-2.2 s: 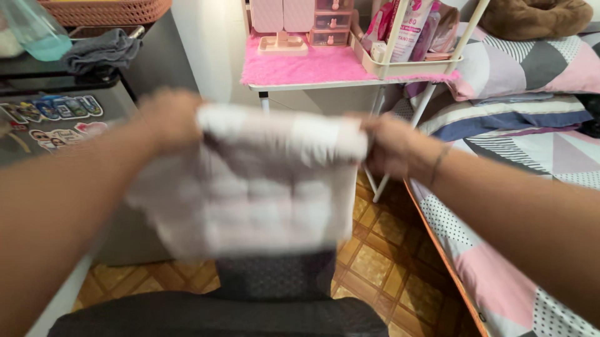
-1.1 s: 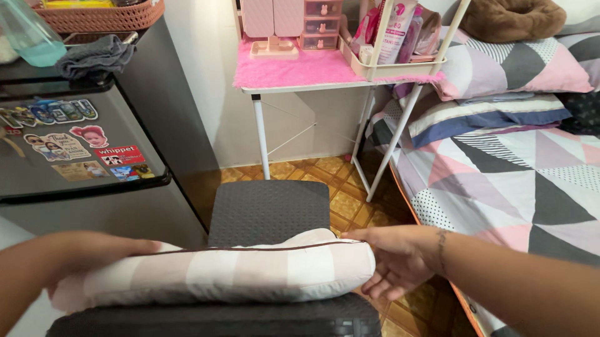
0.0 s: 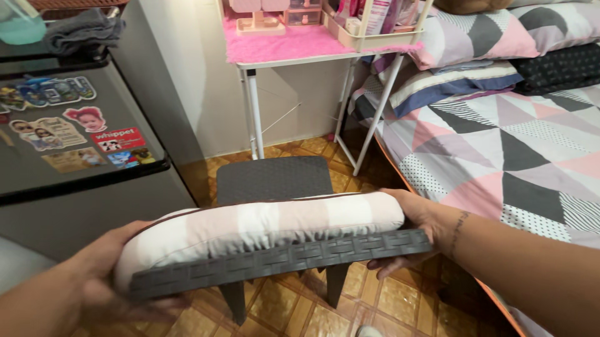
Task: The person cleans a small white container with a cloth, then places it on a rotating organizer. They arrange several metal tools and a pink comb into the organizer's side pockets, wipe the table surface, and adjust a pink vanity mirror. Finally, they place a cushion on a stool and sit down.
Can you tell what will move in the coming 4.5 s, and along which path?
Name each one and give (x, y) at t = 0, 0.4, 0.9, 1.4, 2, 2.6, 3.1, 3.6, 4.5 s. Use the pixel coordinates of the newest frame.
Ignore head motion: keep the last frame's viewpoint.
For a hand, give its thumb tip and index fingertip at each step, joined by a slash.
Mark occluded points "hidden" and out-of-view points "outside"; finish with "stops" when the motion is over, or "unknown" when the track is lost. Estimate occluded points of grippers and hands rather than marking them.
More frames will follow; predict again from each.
pink and white checked cushion: (262, 227) (280, 208) (324, 173) (364, 152) (341, 104) (341, 94) (341, 107) (342, 89) (368, 44)
black plastic chair: (281, 262) (291, 248) (336, 209) (377, 179) (349, 121) (350, 104) (353, 113) (398, 84) (398, 84)
left hand: (157, 226)/(182, 260) (184, 213)/(191, 241) (231, 187)/(236, 205) (276, 160)/(282, 175) (269, 111)/(272, 119) (280, 104)/(285, 119) (286, 102)/(287, 127) (274, 100)/(264, 111) (337, 1)/outside
right hand: (371, 193)/(354, 233) (373, 192)/(355, 201) (406, 169)/(389, 170) (443, 153)/(424, 159) (410, 113)/(393, 119) (413, 81)/(400, 87) (419, 86)/(420, 101) (433, 78)/(429, 89) outside

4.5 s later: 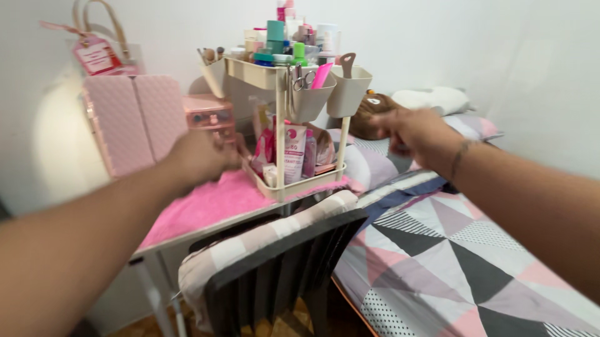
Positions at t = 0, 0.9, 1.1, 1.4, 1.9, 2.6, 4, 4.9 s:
metal tweezers: (291, 86) (291, 86) (291, 86) (291, 86) (290, 92) (279, 41) (180, 45) (203, 71)
metal tweezers: hidden hidden hidden hidden hidden (336, 78) (261, 75) (264, 70)
left hand: (242, 163)/(242, 156) (279, 100)/(284, 106) (276, 101)/(279, 105) (303, 73)/(305, 67) (317, 76)/(325, 71) (299, 16)/(309, 11) (209, 34)/(212, 33) (220, 69)/(227, 68)
right hand: (373, 121)/(374, 125) (309, 92)/(329, 68) (329, 74)/(346, 68) (327, 84)/(335, 67) (321, 103)/(318, 90) (304, 74)/(318, 61) (254, 67)/(260, 75) (260, 77)/(265, 84)

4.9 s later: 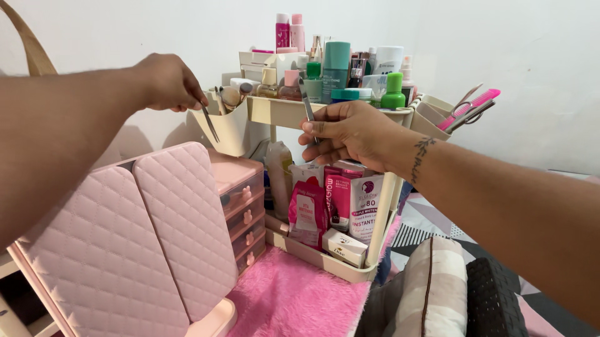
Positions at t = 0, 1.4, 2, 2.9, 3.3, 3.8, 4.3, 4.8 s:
metal tweezers: (308, 110) (203, 73) (189, 97) (199, 118) stops
left hand: (217, 115)/(223, 110) (222, 55)/(220, 51) (202, 83)/(202, 79) (215, 113)/(227, 107) (204, 94)/(198, 92) outside outside outside
right hand: (305, 122)/(304, 129) (372, 128)/(365, 126) (381, 118)/(375, 115) (382, 118)/(379, 116) (370, 123)/(366, 110) (336, 175)/(340, 188) (314, 316)/(294, 305) outside/(315, 336)

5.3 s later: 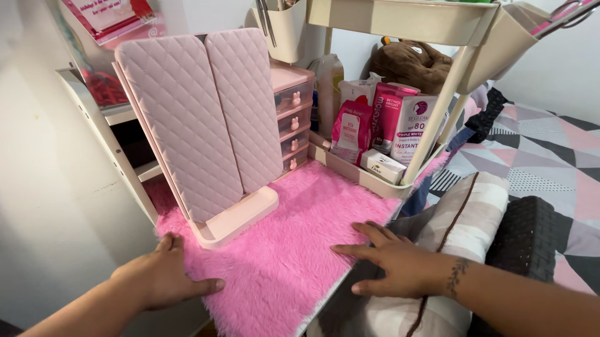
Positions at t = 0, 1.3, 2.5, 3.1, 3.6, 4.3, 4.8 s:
pink quilted folding vanity mirror: (211, 124) (211, 124) (218, 121) (210, 99) (219, 113) (215, 119) (215, 119)
left hand: (220, 285)/(172, 236) outside/(276, 295) (217, 168)/(206, 156) (204, 132)/(194, 117) (216, 155)/(206, 144) (185, 218)/(200, 204) (222, 216)/(218, 195)
right hand: (359, 294)/(331, 249) (353, 234)/(341, 201) (287, 271)/(272, 231) (262, 290)/(241, 248) (277, 282)/(259, 234) (309, 238)/(296, 201) (323, 266)/(311, 217)

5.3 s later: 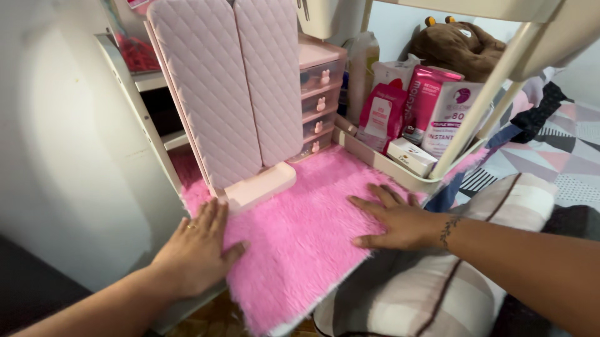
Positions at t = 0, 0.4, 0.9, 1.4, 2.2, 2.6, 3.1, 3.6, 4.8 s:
pink quilted folding vanity mirror: (236, 92) (236, 92) (238, 98) (238, 60) (311, 68) (292, 114) (289, 117) (288, 120) (279, 111)
left hand: (247, 242)/(222, 199) (235, 159)/(183, 134) (222, 110)/(212, 104) (210, 64)/(208, 41) (270, 58)/(270, 50) (255, 107)/(239, 70) (269, 74)/(261, 11) (276, 72)/(256, 23) outside
right hand: (358, 246)/(351, 199) (377, 244)/(362, 203) (360, 184)/(356, 157) (329, 107)/(315, 91) (358, 65)/(351, 67) (328, 123)/(320, 106) (316, 80)/(315, 6) (300, 84)/(306, 14) (307, 80)/(311, 12)

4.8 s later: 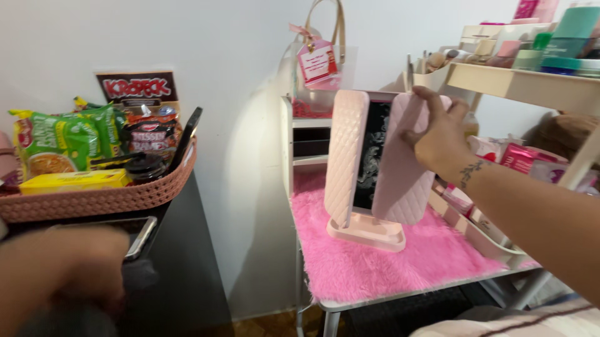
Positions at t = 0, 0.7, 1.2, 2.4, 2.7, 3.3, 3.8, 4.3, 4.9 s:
dark gray cloth: (108, 295) (350, 97) (354, 189) (369, 220) (388, 118) (504, 175) (425, 209) (388, 221) (422, 110)
left hand: (109, 313)/(98, 287) (362, 131)/(342, 73) (352, 165)/(349, 162) (356, 90)/(357, 92) (359, 86)/(359, 90) (350, 129)/(356, 127) (437, 200)/(447, 136) (402, 181)/(375, 163) (407, 134)/(401, 101)
right hand: (406, 140)/(420, 94) (418, 148)/(425, 98) (382, 145)/(368, 144) (377, 228)/(372, 214) (401, 122)/(406, 104) (510, 176)/(497, 163) (447, 170)/(437, 166) (380, 113)/(414, 93) (409, 123)/(417, 105)

